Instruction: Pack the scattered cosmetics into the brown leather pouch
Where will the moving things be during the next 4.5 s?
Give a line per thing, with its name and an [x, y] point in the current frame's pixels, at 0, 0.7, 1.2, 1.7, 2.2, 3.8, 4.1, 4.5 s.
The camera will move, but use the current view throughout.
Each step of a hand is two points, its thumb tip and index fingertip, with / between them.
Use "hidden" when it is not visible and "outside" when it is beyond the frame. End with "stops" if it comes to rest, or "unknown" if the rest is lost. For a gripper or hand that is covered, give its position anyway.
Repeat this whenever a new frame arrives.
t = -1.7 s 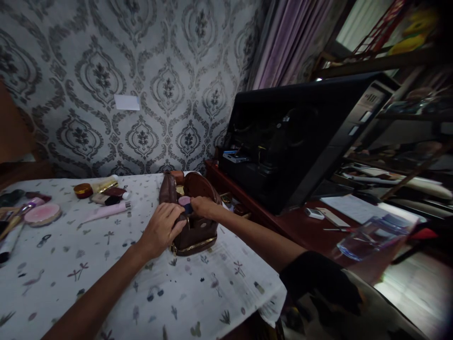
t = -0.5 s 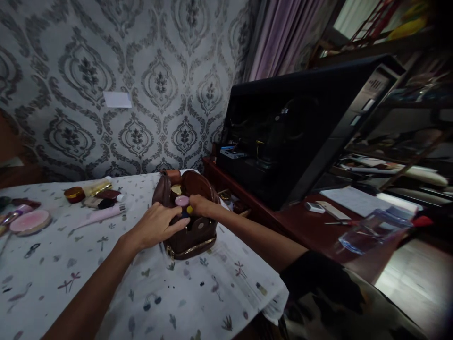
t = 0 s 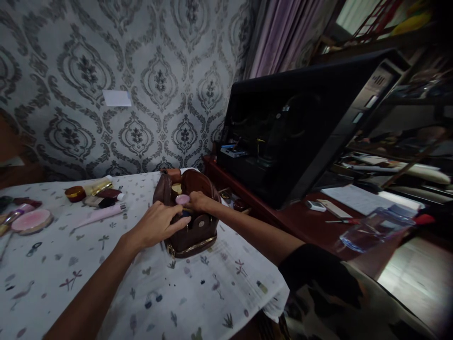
left hand: [189, 217]/[179, 221] [189, 217]/[180, 220] [190, 219]/[185, 215] [190, 217]/[189, 209] [186, 215]/[189, 207] stops
right hand: [184, 208]/[188, 206] [190, 224]/[180, 211] [196, 228]/[181, 218] unknown

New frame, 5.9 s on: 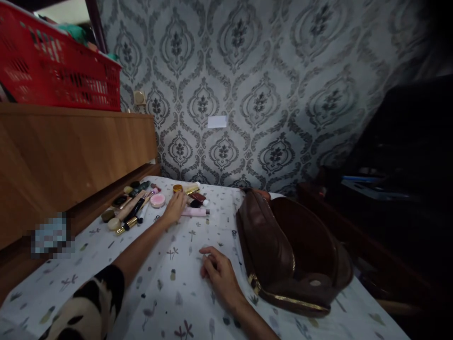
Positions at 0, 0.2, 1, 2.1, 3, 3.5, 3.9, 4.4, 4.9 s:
amber jar with gold lid: [177, 189] [176, 191] [173, 199] [171, 216] [185, 252] [200, 270] [209, 260] [206, 262] [210, 261]
left hand: [186, 199]/[187, 193] [185, 189]/[185, 184] [177, 191]/[172, 191] [177, 214]/[173, 211] [186, 232]/[182, 244] [199, 242]/[199, 253] [205, 236]/[210, 251] [206, 240]/[209, 251] [209, 240]/[208, 248]
right hand: [203, 257]/[198, 255] [203, 256]/[198, 255] [202, 257]/[196, 258] [202, 261]/[193, 258] [207, 251]/[201, 250] [191, 284]/[196, 259] [197, 268]/[207, 251] [195, 274]/[203, 250] [196, 272]/[205, 248]

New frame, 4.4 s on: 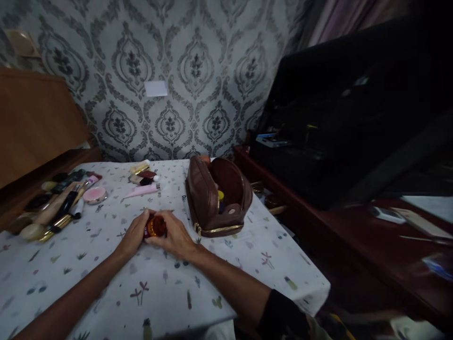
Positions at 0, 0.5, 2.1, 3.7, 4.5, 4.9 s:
amber jar with gold lid: [155, 227] [158, 225] [204, 186] hidden hidden hidden
left hand: [151, 208]/[159, 218] [154, 207]/[159, 215] [211, 204]/[214, 196] [207, 204]/[217, 195] stops
right hand: [145, 241]/[152, 218] [146, 238]/[153, 216] [202, 189]/[204, 173] unknown

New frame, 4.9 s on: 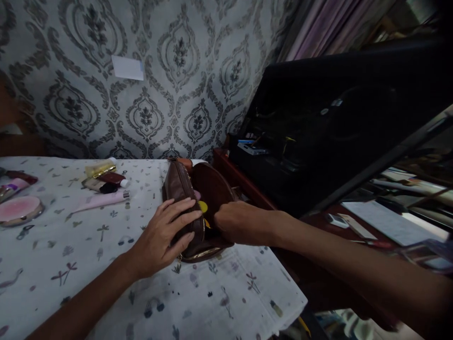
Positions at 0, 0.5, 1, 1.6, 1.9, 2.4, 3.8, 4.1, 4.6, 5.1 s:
right hand: [220, 228]/[220, 231] [210, 223]/[208, 221] [211, 219]/[204, 215] [217, 229]/[209, 239] [216, 221]/[211, 223] [213, 227]/[207, 219] [197, 223]/[193, 218] [208, 219]/[195, 203] [209, 227]/[198, 201] [228, 213]/[223, 218]

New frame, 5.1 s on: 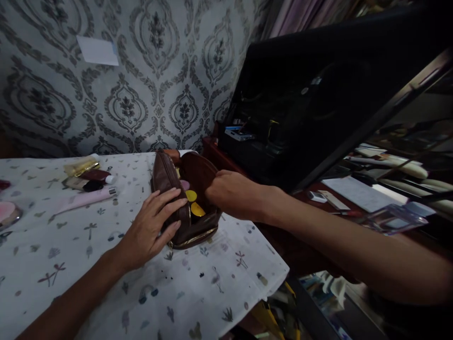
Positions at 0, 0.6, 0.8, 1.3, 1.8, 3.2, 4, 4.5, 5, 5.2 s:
right hand: [213, 199]/[210, 204] [206, 203]/[204, 208] [200, 207]/[187, 195] [183, 205]/[174, 196] [198, 216]/[183, 191] [179, 204]/[172, 193] [205, 212]/[197, 208] [230, 225]/[218, 229] [232, 230]/[215, 226] [228, 215]/[217, 217]

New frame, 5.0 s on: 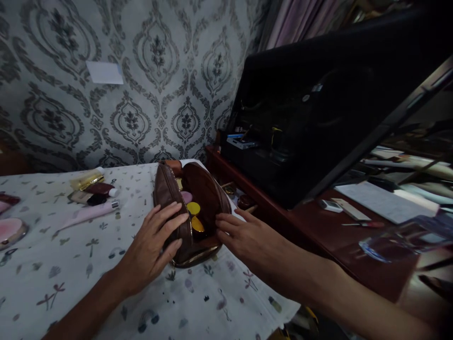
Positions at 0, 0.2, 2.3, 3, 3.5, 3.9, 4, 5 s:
right hand: [238, 249]/[219, 244] [233, 231]/[221, 233] [193, 209]/[190, 203] unknown

